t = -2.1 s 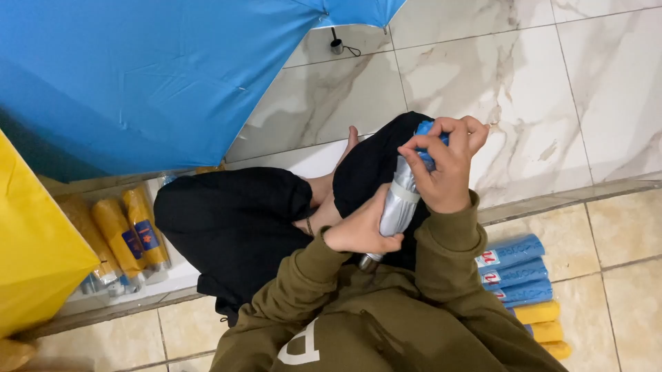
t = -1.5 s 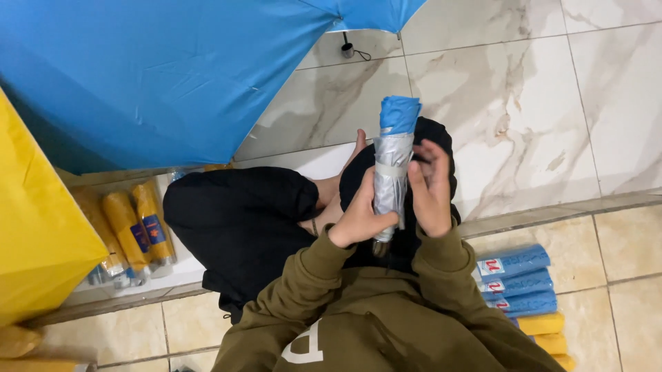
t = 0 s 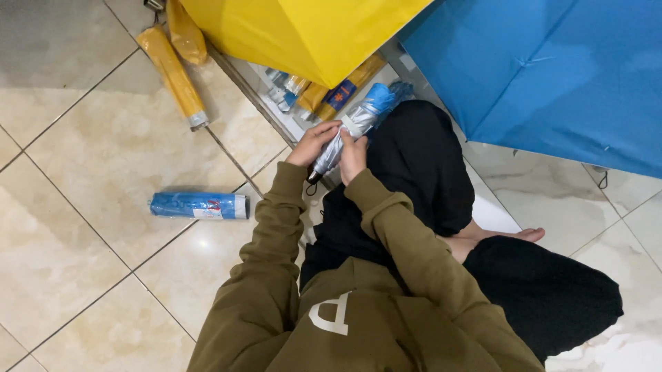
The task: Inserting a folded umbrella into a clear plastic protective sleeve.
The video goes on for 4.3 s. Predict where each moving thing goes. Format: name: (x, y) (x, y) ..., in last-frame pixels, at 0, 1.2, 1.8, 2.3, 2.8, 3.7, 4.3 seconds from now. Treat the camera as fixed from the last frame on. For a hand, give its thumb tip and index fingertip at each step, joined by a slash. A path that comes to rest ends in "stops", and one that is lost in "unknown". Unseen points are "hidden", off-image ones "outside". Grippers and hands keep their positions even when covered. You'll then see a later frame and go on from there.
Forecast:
folded blue and silver umbrella: (352, 129) (367, 174) (558, 255) (512, 254) (534, 260) (581, 310) (581, 301)
blue fabric umbrella cover: (364, 110) (374, 124) (531, 168) (503, 151) (524, 170) (573, 160) (549, 175)
clear printed plastic sleeve: (367, 106) (377, 119) (538, 163) (508, 143) (531, 161) (574, 154) (549, 162)
left hand: (337, 129)/(343, 122) (348, 175)/(356, 163) (487, 209)/(482, 162) (461, 208)/(453, 166) (481, 220)/(477, 180) (562, 199)/(571, 184) (550, 231)/(554, 189)
right hand: (340, 123)/(357, 129) (366, 170)/(379, 163) (522, 257)/(550, 238) (474, 267)/(520, 240) (500, 268)/(535, 248) (539, 298)/(550, 285) (542, 285)/(546, 278)

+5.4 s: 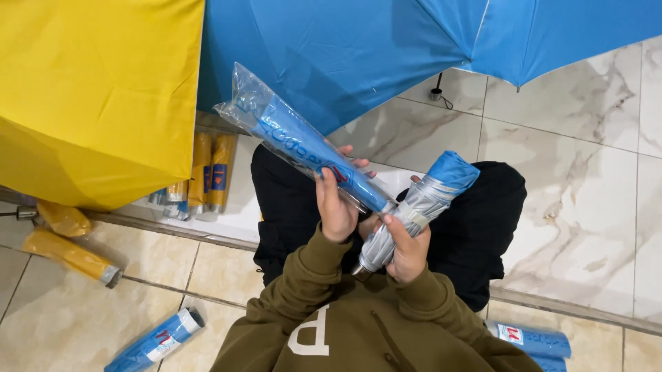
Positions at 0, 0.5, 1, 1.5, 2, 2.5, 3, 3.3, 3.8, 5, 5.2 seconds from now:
folded blue and silver umbrella: (419, 210) (435, 215) (449, 204) (456, 203) (482, 210) (540, 210) (476, 188) (476, 191) (499, 201) (488, 211) (480, 197)
blue fabric umbrella cover: (316, 150) (341, 124) (377, 135) (379, 144) (375, 176) (417, 209) (416, 121) (431, 118) (417, 123) (414, 138) (411, 138)
clear printed plastic sleeve: (297, 134) (316, 91) (353, 91) (350, 84) (275, 87) (280, 93) (375, 113) (388, 117) (383, 118) (401, 149) (411, 139)
left hand: (324, 169)/(326, 142) (380, 144)/(361, 127) (397, 144)/(375, 123) (404, 161)/(379, 120) (343, 125)/(299, 102) (356, 135)/(304, 108) (417, 174)/(396, 136) (424, 186)/(411, 147) (417, 177)/(409, 151) (428, 183)/(424, 172) (436, 182)/(429, 170)
right hand: (385, 209)/(392, 208) (405, 218)/(409, 215) (415, 207)/(425, 200) (415, 210)/(431, 201) (436, 223)/(453, 212) (484, 230)/(507, 210) (437, 180)/(456, 178) (443, 182)/(454, 185) (465, 189)/(480, 191) (443, 209)/(469, 184) (442, 205)/(491, 183)

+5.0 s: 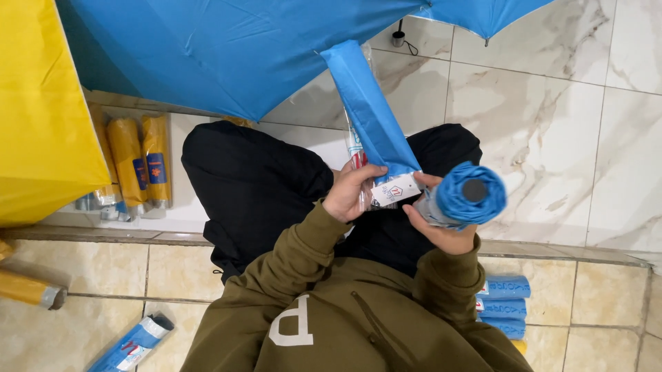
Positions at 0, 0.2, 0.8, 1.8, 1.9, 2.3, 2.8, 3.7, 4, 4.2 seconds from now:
folded blue and silver umbrella: (457, 199) (448, 179) (414, 189) (463, 174) (464, 174) (478, 174) (472, 175) (462, 192) (433, 199) (412, 196)
blue fabric umbrella cover: (370, 116) (367, 116) (406, 114) (365, 116) (367, 118) (375, 124) (375, 131) (346, 124) (306, 103) (290, 90)
clear printed plastic sleeve: (357, 129) (366, 120) (377, 108) (361, 133) (366, 134) (358, 141) (360, 144) (348, 127) (318, 108) (302, 96)
left hand: (390, 169)/(386, 153) (399, 170)/(390, 155) (392, 183)/(390, 150) (380, 168)/(386, 154) (385, 171)/(391, 158) (387, 165)/(389, 158) (390, 171)/(392, 156) (375, 154)/(379, 140) (350, 139)/(349, 124) (338, 127)/(336, 110)
right hand: (409, 198)/(435, 170) (408, 190)/(460, 163) (399, 207)/(416, 186) (405, 194)/(428, 175) (408, 190)/(428, 180) (432, 185)/(449, 184) (425, 191)/(443, 187) (416, 213)/(438, 195) (418, 241)/(443, 184) (405, 217)/(421, 178)

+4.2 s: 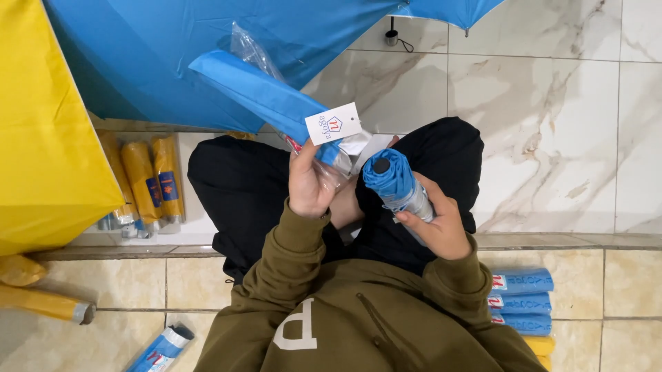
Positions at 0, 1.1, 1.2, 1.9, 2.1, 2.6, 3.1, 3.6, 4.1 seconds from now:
folded blue and silver umbrella: (401, 193) (392, 194) (390, 193) (385, 198) (383, 201) (380, 210) (385, 209) (390, 208) (393, 203)
blue fabric umbrella cover: (272, 100) (285, 90) (281, 95) (271, 99) (284, 95) (284, 101) (303, 90) (338, 89) (334, 84)
clear printed plastic sleeve: (283, 105) (291, 98) (288, 98) (283, 102) (291, 110) (291, 109) (297, 114) (310, 113) (307, 116)
left hand: (321, 131)/(320, 115) (349, 153)/(338, 120) (341, 148)/(334, 119) (350, 162)/(339, 124) (358, 162)/(342, 125) (350, 163)/(345, 132) (353, 166)/(345, 136) (360, 161)/(354, 134) (358, 165)/(348, 140)
right hand: (396, 214)/(409, 174) (387, 206)/(392, 171) (382, 206)/(389, 169) (383, 209)/(394, 164) (378, 213)/(387, 169) (379, 222)/(373, 183) (389, 226)/(380, 191) (394, 225)/(385, 188) (394, 219)/(391, 178)

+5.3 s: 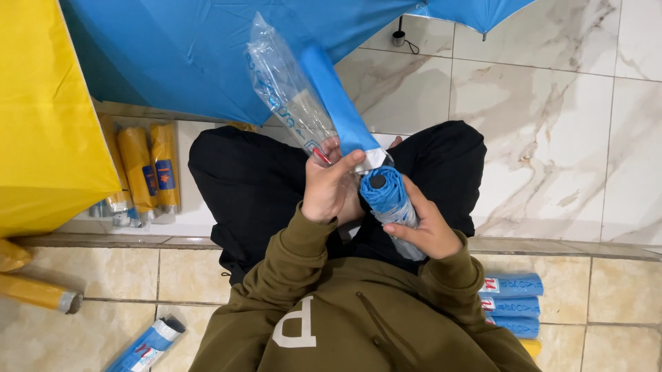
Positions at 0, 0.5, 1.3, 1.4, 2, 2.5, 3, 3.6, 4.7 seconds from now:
folded blue and silver umbrella: (394, 210) (396, 212) (402, 208) (405, 206) (410, 199) (406, 200) (409, 202) (404, 201) (401, 200)
blue fabric umbrella cover: (339, 105) (347, 130) (356, 131) (354, 128) (358, 140) (385, 133) (361, 107) (342, 102) (324, 113)
clear printed plastic sleeve: (293, 95) (306, 92) (313, 95) (318, 101) (306, 127) (320, 132) (311, 116) (293, 119) (282, 131)
left hand: (362, 150)/(350, 138) (378, 155)/(359, 145) (378, 167)/(363, 138) (379, 165)/(366, 147) (383, 173)/(371, 166) (379, 157)/(387, 145) (386, 175)/(380, 146) (377, 168)/(363, 141) (378, 174)/(373, 143)
right hand: (385, 226)/(394, 173) (389, 235)/(397, 174) (391, 219)/(400, 168) (397, 216)/(408, 166) (392, 203)/(418, 157) (388, 207)/(412, 160) (388, 206)/(418, 156) (388, 208)/(405, 166) (389, 206)/(395, 168)

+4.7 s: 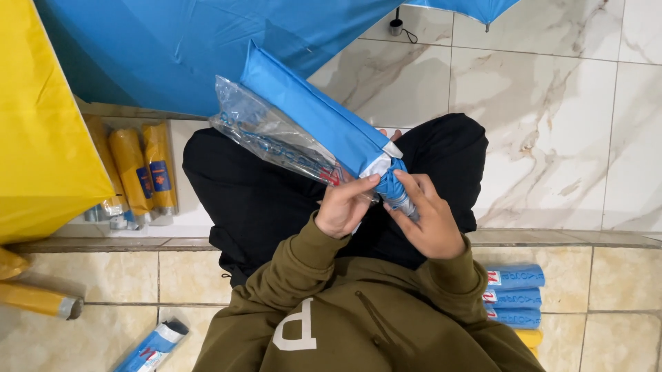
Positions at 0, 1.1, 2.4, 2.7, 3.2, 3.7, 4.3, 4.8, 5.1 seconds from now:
folded blue and silver umbrella: (401, 202) (397, 207) (391, 204) (394, 206) (389, 211) (392, 214) (392, 208) (393, 207) (401, 210)
blue fabric umbrella cover: (320, 114) (324, 109) (327, 111) (343, 104) (359, 121) (359, 123) (369, 109) (375, 106) (366, 107)
clear printed plastic sleeve: (277, 134) (263, 147) (269, 142) (281, 120) (301, 105) (293, 113) (294, 105) (275, 118) (279, 127)
left hand: (377, 176)/(371, 143) (386, 184)/(369, 143) (384, 175)/(374, 135) (393, 181)/(383, 137) (380, 178)/(385, 149) (401, 202)/(397, 149) (383, 191)/(380, 151) (389, 180)/(380, 151) (396, 195)/(387, 167)
right hand: (390, 207)/(395, 169) (373, 212)/(395, 165) (372, 203)/(385, 170) (374, 201)/(393, 166) (365, 209)/(394, 165) (370, 217)/(410, 167) (372, 212)/(406, 177) (370, 209)/(409, 176) (375, 209)/(419, 167)

